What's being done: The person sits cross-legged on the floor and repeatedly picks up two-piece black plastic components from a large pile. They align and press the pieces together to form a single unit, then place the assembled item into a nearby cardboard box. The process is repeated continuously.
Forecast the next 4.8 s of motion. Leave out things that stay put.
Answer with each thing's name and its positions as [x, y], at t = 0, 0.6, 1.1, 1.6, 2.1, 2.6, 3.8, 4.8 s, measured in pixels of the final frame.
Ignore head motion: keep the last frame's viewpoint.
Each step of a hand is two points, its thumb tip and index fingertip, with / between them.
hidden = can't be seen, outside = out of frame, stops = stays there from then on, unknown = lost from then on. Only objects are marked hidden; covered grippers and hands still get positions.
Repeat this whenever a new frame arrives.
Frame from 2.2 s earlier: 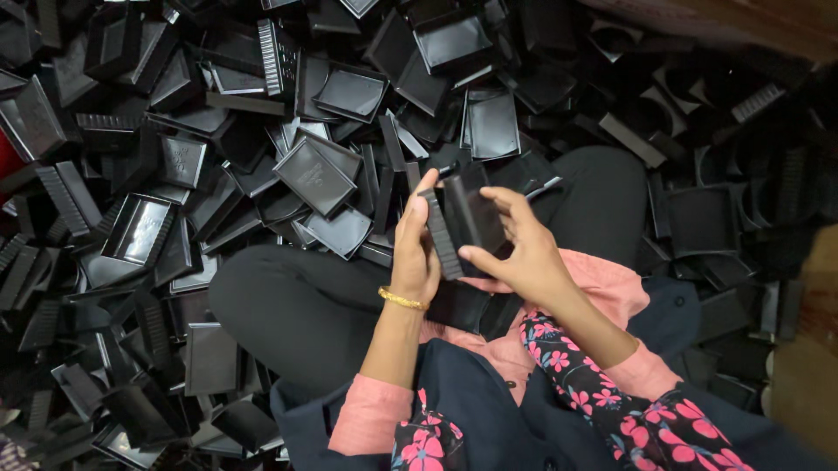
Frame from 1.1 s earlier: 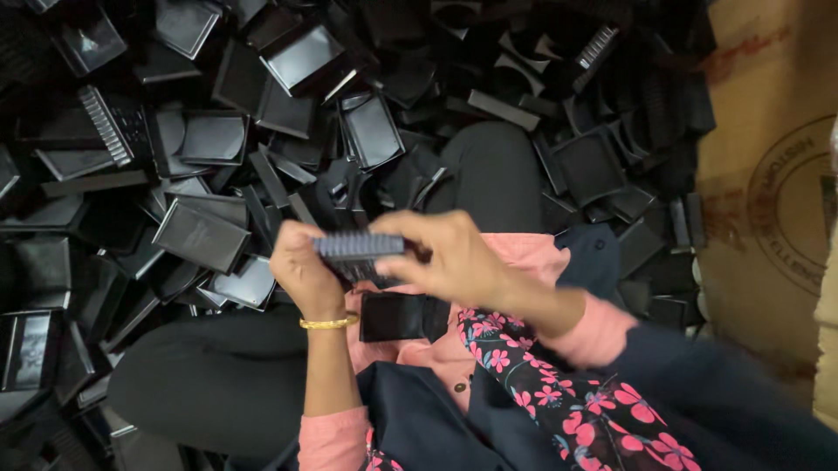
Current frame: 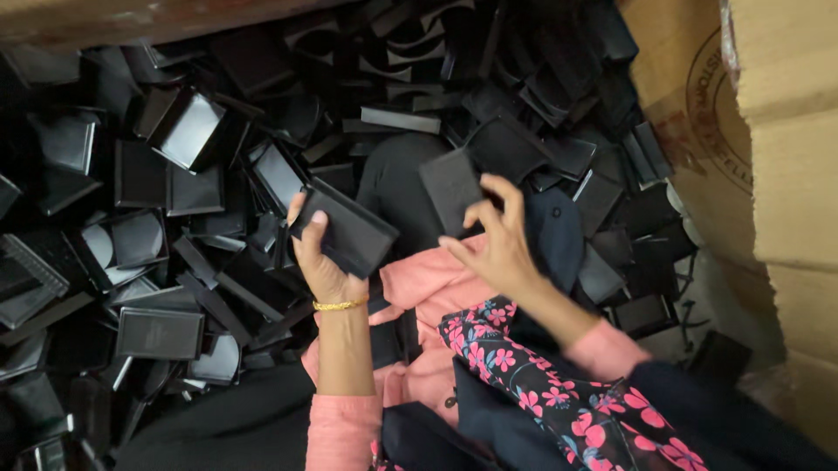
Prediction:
black plastic lid: [344, 229] [433, 224] [440, 216] hidden hidden hidden hidden hidden
ribbed black plastic tray: [453, 191] [448, 214] [443, 233] hidden hidden hidden hidden hidden
black plastic lid: hidden hidden hidden hidden [356, 140] [420, 201] hidden hidden
ribbed black plastic tray: hidden hidden hidden hidden [465, 210] [448, 174] hidden hidden
left hand: [331, 206]/[311, 179] [369, 179]/[417, 156] [419, 160]/[373, 188] [423, 61]/[416, 18] [393, 178]/[345, 82] [361, 156]/[386, 136] outside [332, 165]/[371, 123]
right hand: [450, 243]/[465, 217] [459, 275]/[465, 206] [473, 242]/[464, 209] [538, 72]/[576, 18] [467, 215]/[474, 180] [451, 206]/[459, 133] [517, 0]/outside [428, 253]/[424, 170]

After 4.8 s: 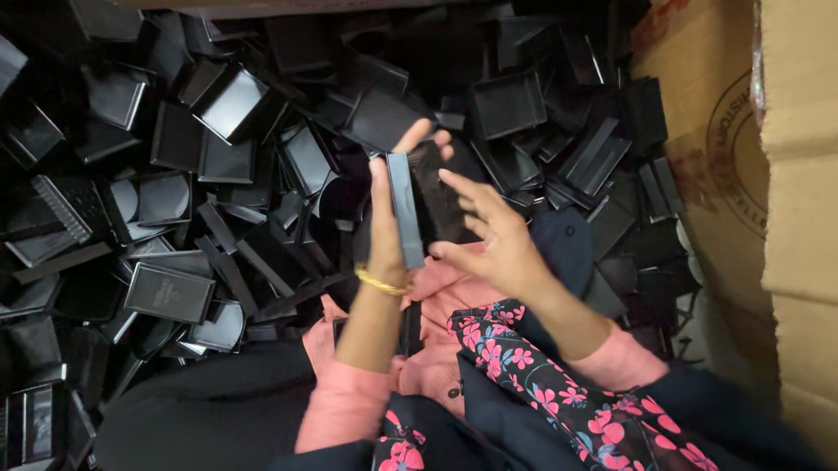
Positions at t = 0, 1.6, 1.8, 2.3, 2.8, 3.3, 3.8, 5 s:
black plastic lid: hidden [365, 154] [357, 132] [407, 188] [425, 209] [455, 195] hidden hidden
ribbed black plastic tray: [508, 105] [508, 105] [512, 131] [443, 217] [438, 204] [453, 214] hidden hidden
black plastic lid with logo: hidden [398, 120] [398, 120] [398, 120] [398, 120] [398, 120] [398, 120] [410, 233]
left hand: [362, 153]/[404, 119] [368, 75]/[378, 56] [373, 144]/[393, 130] [367, 162]/[375, 126] [377, 163]/[422, 144] [439, 153]/[408, 156] unknown
right hand: [440, 251]/[447, 171] [491, 153]/[448, 91] [491, 167]/[514, 107] [449, 256]/[460, 193] [446, 247]/[452, 186] [481, 223]/[473, 196] [531, 112]/[556, 43] [441, 224]/[454, 162]

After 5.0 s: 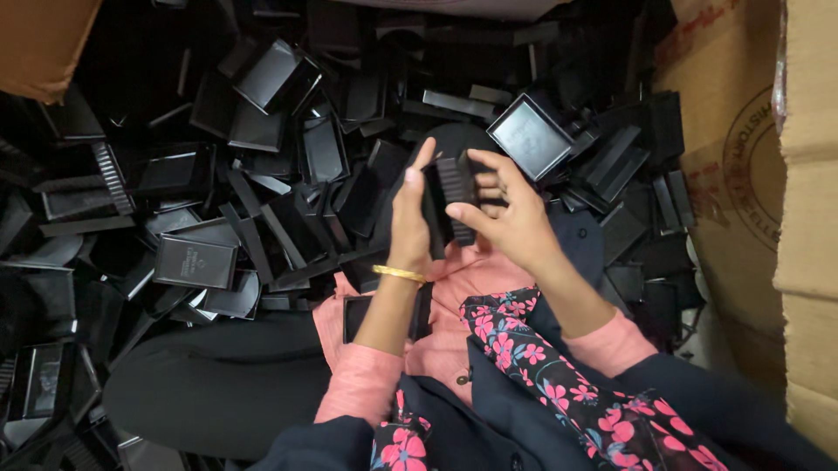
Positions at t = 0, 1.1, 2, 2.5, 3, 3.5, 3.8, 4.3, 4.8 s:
ribbed black plastic tray: [530, 136] [517, 143] [442, 219] [453, 218] [470, 233] hidden hidden hidden hidden
black plastic lid: hidden hidden [417, 210] [438, 219] [475, 216] hidden hidden hidden hidden
black plastic lid with logo: hidden hidden [350, 148] [350, 148] [350, 148] [350, 148] [349, 138] [400, 201] [427, 218]
ribbed black plastic tray: hidden hidden hidden hidden hidden [525, 205] [526, 185] [442, 215] [442, 215]
left hand: [398, 164]/[421, 136] [400, 1]/outside [393, 175]/[413, 143] [410, 179]/[435, 152] [475, 181]/[428, 181] [356, 3]/outside [380, 140]/[339, 85] [346, 179]/[374, 156] [409, 189]/[430, 158]
right hand: [456, 216]/[474, 157] [535, 120]/[549, 91] [453, 245]/[457, 185] [450, 241]/[467, 183] [485, 244]/[488, 219] [518, 204]/[534, 188] [546, 216]/[559, 194] [449, 262]/[467, 189] [446, 261]/[453, 191]

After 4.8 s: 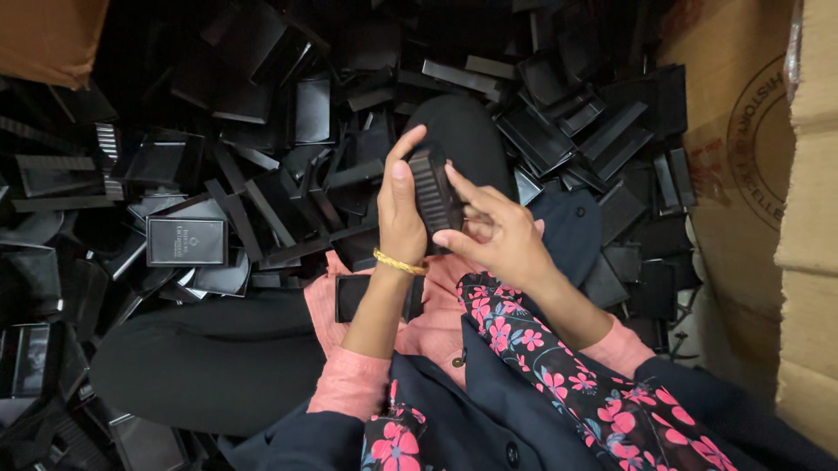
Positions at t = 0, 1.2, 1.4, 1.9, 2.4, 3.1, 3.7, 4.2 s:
black plastic lid: hidden hidden hidden [379, 188] [394, 214] [443, 221] [451, 217] hidden
ribbed black plastic tray: hidden hidden hidden [609, 123] [500, 205] [458, 218] [454, 234] hidden
left hand: [402, 166]/[425, 134] [402, 44]/outside [339, 58]/outside [355, 190]/[336, 137] [328, 176]/[380, 148] [409, 181]/[433, 152] [444, 160]/[398, 183] [331, 22]/[309, 23]
right hand: [440, 241]/[448, 169] [583, 160]/[588, 133] [584, 196]/[639, 181] [584, 168]/[666, 128] [481, 244]/[516, 166] [460, 251]/[466, 186] [460, 259]/[463, 228] [406, 174]/[387, 147]

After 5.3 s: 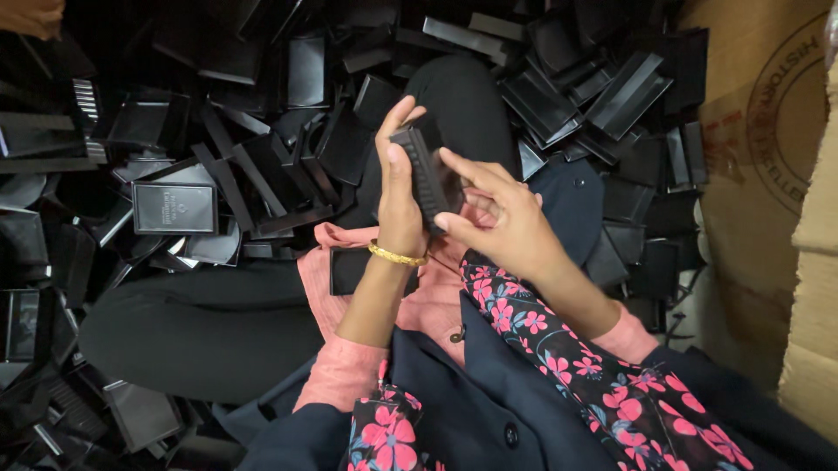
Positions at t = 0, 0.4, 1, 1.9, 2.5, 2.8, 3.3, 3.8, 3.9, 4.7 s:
ribbed black plastic tray: [433, 170] [439, 193] hidden hidden hidden hidden hidden hidden hidden hidden
black plastic lid: [414, 177] [438, 173] hidden hidden hidden hidden hidden hidden hidden hidden
black plastic lid with logo: [424, 229] [424, 229] [424, 229] [423, 162] [438, 173] [448, 179] [476, 151] hidden hidden hidden
ribbed black plastic tray: hidden hidden [527, 160] [492, 176] [464, 175] [460, 179] [467, 168] hidden hidden hidden
left hand: [365, 135]/[389, 99] [413, 119]/[379, 151] [371, 23]/outside [400, 169]/[390, 120] [426, 134]/[441, 102] [421, 138]/[443, 107] [478, 100]/[425, 104] [384, 20]/outside [348, 97]/[315, 52] [284, 118]/[343, 76]
right hand: [445, 221]/[447, 154] [458, 217]/[460, 184] [526, 168]/[541, 162] [485, 226]/[505, 162] [455, 230]/[486, 160] [462, 237]/[473, 168] [493, 201]/[503, 157] [626, 208]/[639, 180] [642, 196]/[646, 182] [487, 233]/[509, 177]

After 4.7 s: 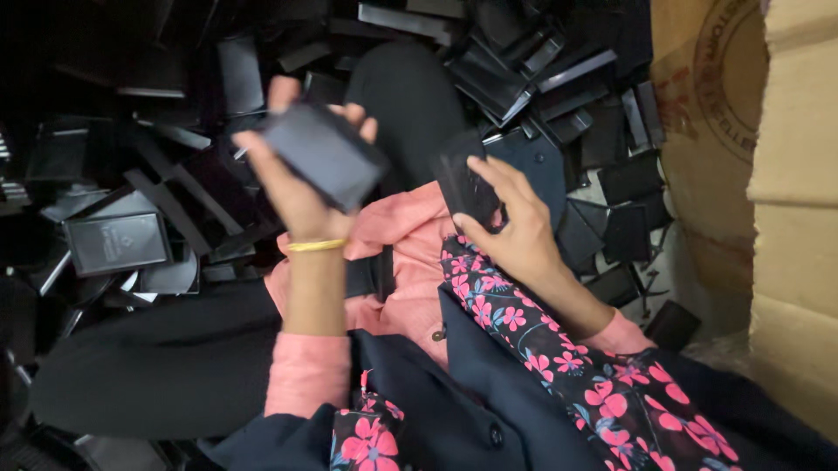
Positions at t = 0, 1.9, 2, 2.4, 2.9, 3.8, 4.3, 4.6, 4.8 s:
black plastic lid: hidden hidden [284, 128] [371, 102] [445, 174] [450, 60] [490, 168] [506, 210] [476, 189]
ribbed black plastic tray: hidden hidden hidden hidden hidden hidden [592, 291] [619, 191] [509, 156]
left hand: [223, 130]/[281, 76] [268, 154]/[258, 119] [275, 125]/[270, 87] [357, 123]/[343, 72] [392, 134]/[443, 114] [438, 116]/[420, 65] [357, 33]/outside [473, 125]/[514, 129] [435, 120]/[475, 114]

